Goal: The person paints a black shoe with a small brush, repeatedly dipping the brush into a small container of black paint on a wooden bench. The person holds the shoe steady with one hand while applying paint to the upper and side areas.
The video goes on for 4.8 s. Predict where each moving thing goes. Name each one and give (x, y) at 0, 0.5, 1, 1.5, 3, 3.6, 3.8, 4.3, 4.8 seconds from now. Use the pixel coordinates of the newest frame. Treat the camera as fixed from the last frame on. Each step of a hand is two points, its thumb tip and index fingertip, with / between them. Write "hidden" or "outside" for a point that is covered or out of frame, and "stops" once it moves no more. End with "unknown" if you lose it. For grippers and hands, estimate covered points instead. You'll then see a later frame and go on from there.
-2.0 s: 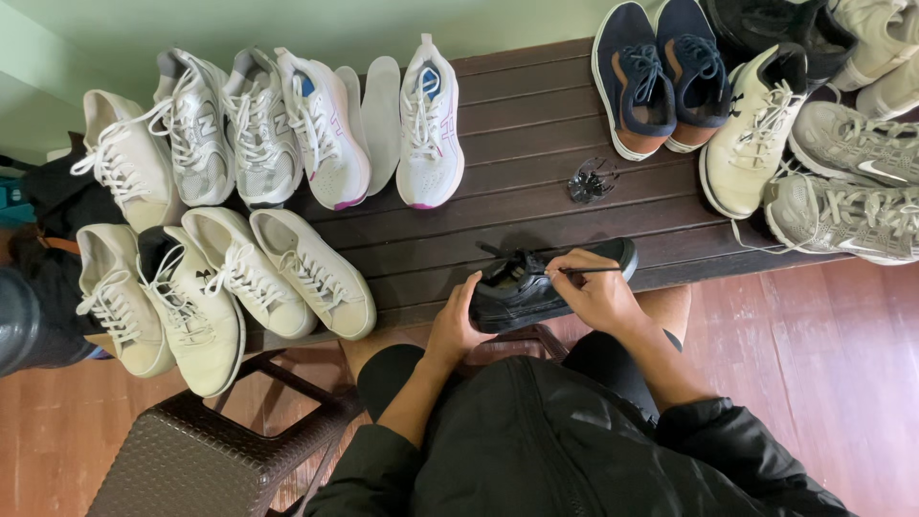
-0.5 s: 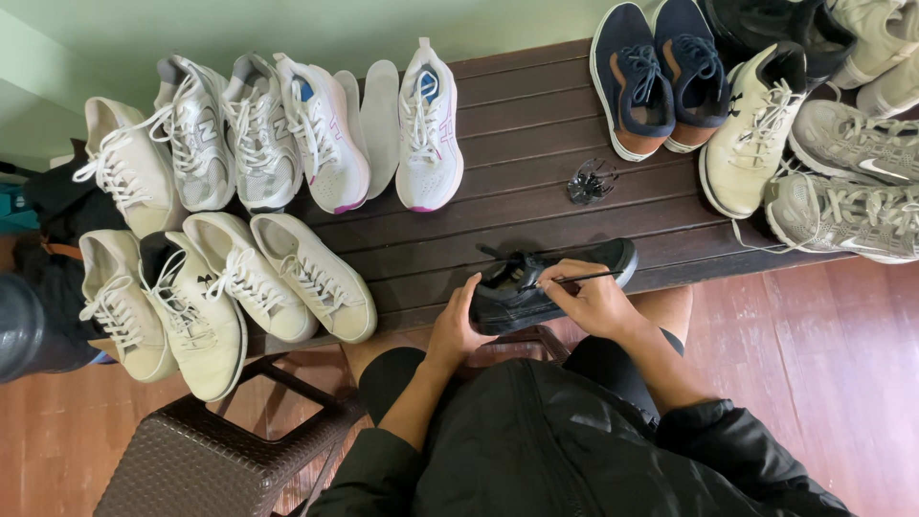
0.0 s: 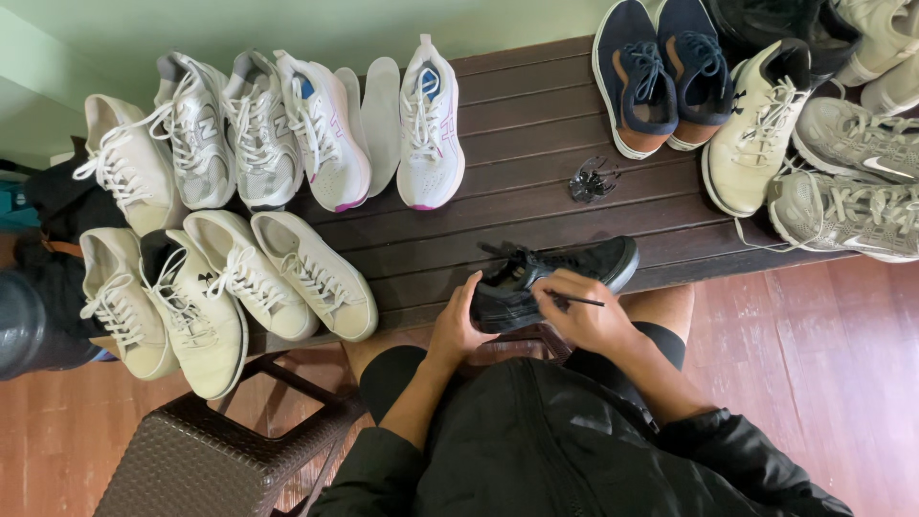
thin black paintbrush: (569, 297) (590, 295) (643, 176) (618, 173) (627, 346) (626, 343) (621, 358) stops
left hand: (500, 338)/(479, 270) (500, 335)/(479, 268) (502, 332)/(477, 268) (503, 333)/(477, 268) (531, 348)/(500, 304) stops
right hand: (539, 296)/(532, 293) (554, 283)/(550, 278) (630, 175)/(630, 175) (604, 176)/(601, 177) (577, 327)/(571, 326) (588, 320)/(580, 317) (572, 337)/(563, 334) (567, 339)/(560, 334) (575, 331)/(566, 326)

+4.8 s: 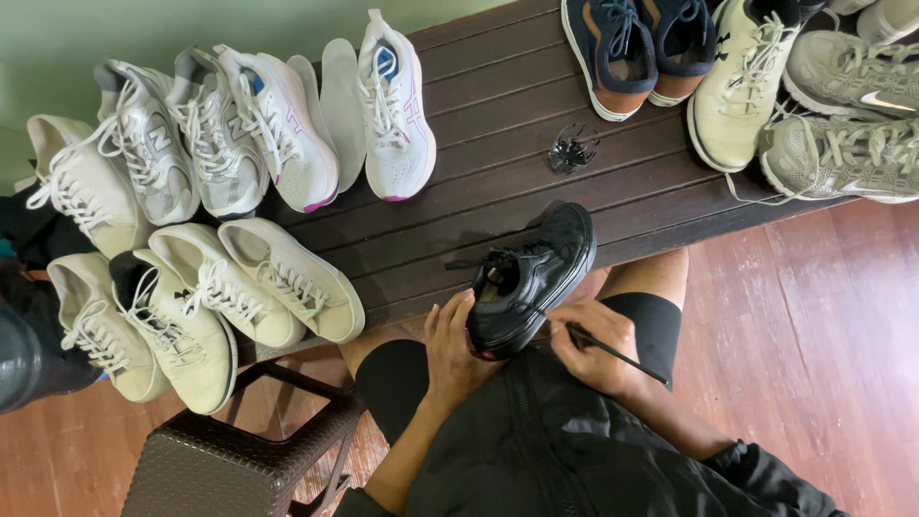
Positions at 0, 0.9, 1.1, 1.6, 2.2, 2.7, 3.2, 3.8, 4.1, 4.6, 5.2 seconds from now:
thin black paintbrush: (597, 343) (596, 343) (608, 319) (609, 319) (618, 295) (603, 307) (602, 310) (618, 148) (590, 137) (647, 192) (609, 310)
right hand: (554, 321)/(543, 317) (548, 326)/(541, 322) (571, 298)/(563, 292) (562, 303)/(555, 298) (569, 286)/(560, 282) (556, 301)/(544, 302) (552, 308)/(540, 309) (606, 147)/(600, 147) (578, 141)/(575, 153) (624, 184)/(623, 191) (562, 308)/(558, 303)

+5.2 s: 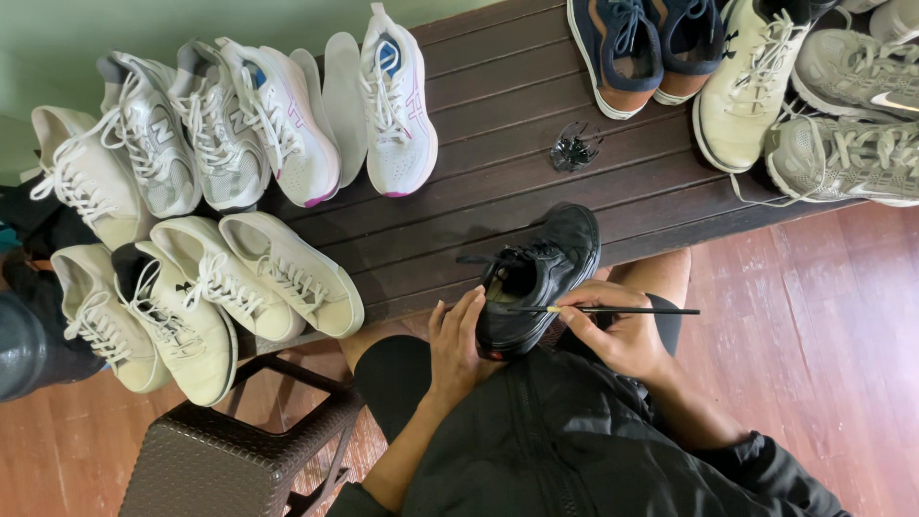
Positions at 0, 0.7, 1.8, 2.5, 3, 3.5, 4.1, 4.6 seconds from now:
thin black paintbrush: (607, 310) (607, 325) (598, 335) (600, 312) (602, 299) (597, 304) (603, 298) (624, 134)
right hand: (560, 308)/(557, 302) (558, 314)/(556, 316) (554, 322)/(549, 324) (553, 307)/(549, 309) (561, 298)/(561, 302) (552, 306)/(543, 307) (557, 304)/(551, 305) (606, 140)/(604, 140)

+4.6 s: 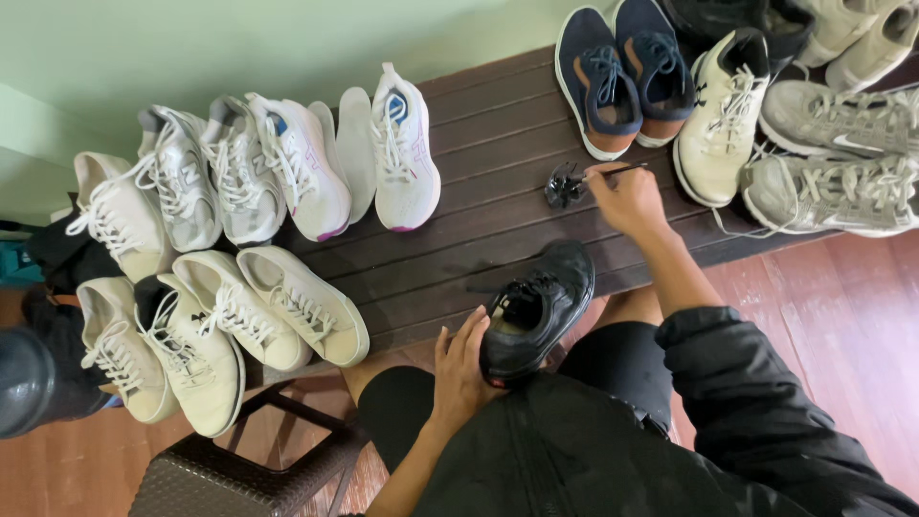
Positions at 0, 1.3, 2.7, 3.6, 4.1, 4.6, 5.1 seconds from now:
thin black paintbrush: (609, 172) (645, 235) (640, 340) (637, 347) (628, 346) stops
left hand: (509, 376)/(487, 318) (538, 368)/(501, 304) (540, 370)/(504, 314) stops
right hand: (593, 178)/(592, 177) (629, 224)/(626, 226) (572, 332)/(567, 335) (576, 338)/(573, 344) (569, 338)/(571, 348) (575, 330)/(574, 341) (574, 327)/(572, 336)

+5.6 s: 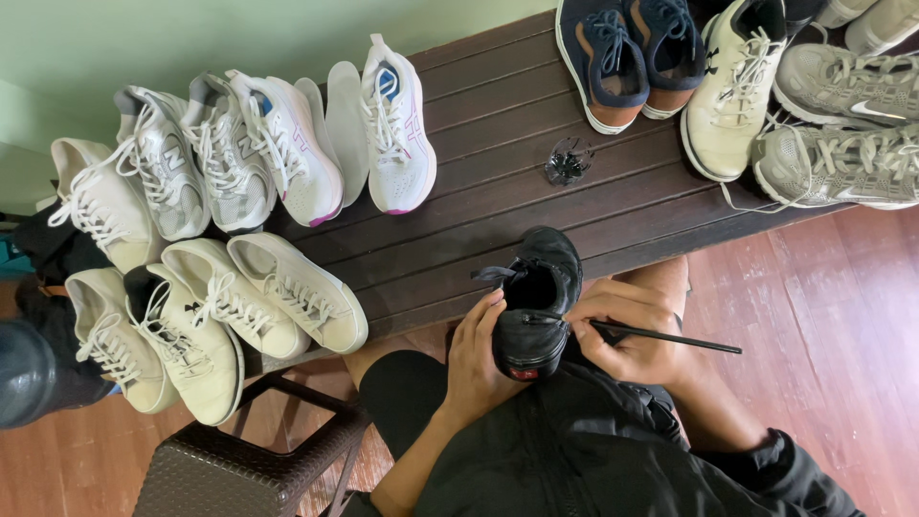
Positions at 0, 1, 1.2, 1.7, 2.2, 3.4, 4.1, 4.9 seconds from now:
thin black paintbrush: (639, 332) (640, 323) (632, 324) (632, 317) (642, 321) (642, 313) (642, 304) (644, 298)
right hand: (574, 318)/(568, 328) (581, 313)/(579, 325) (576, 316)/(571, 328) (583, 312)/(580, 321) (583, 313)/(582, 322) (586, 307)/(584, 316) (583, 303)/(580, 306) (589, 292)/(586, 297)

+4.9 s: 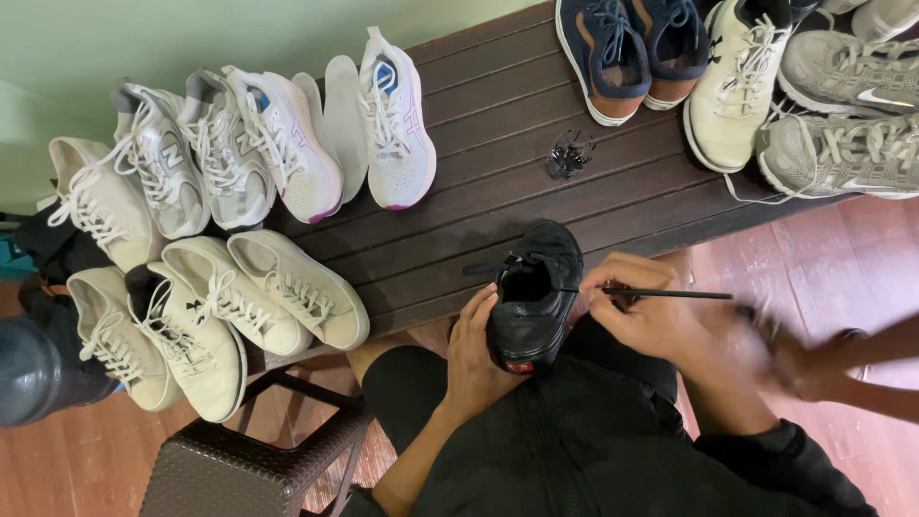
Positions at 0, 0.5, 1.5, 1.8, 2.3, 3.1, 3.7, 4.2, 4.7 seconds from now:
black sneaker: (536, 296) (534, 297) (517, 314) (515, 315) (510, 307) (520, 310) stops
thin black paintbrush: (645, 293) (634, 299) (614, 143) (580, 144) (694, 197) (644, 327) (644, 330) (652, 335) (652, 345)
left hand: (531, 354)/(495, 296) (539, 352)/(493, 297) (532, 362)/(482, 311) (535, 365)/(483, 312) (541, 353)/(474, 299) (547, 348)/(488, 301) (548, 353)/(487, 303) stops
right hand: (589, 288)/(586, 293) (571, 305)/(566, 311) (602, 143)/(596, 144) (572, 143)/(566, 148) (636, 182)/(640, 180) (570, 324)/(567, 329) (573, 318)/(573, 325) (583, 326)/(582, 333) (576, 334)/(576, 343)

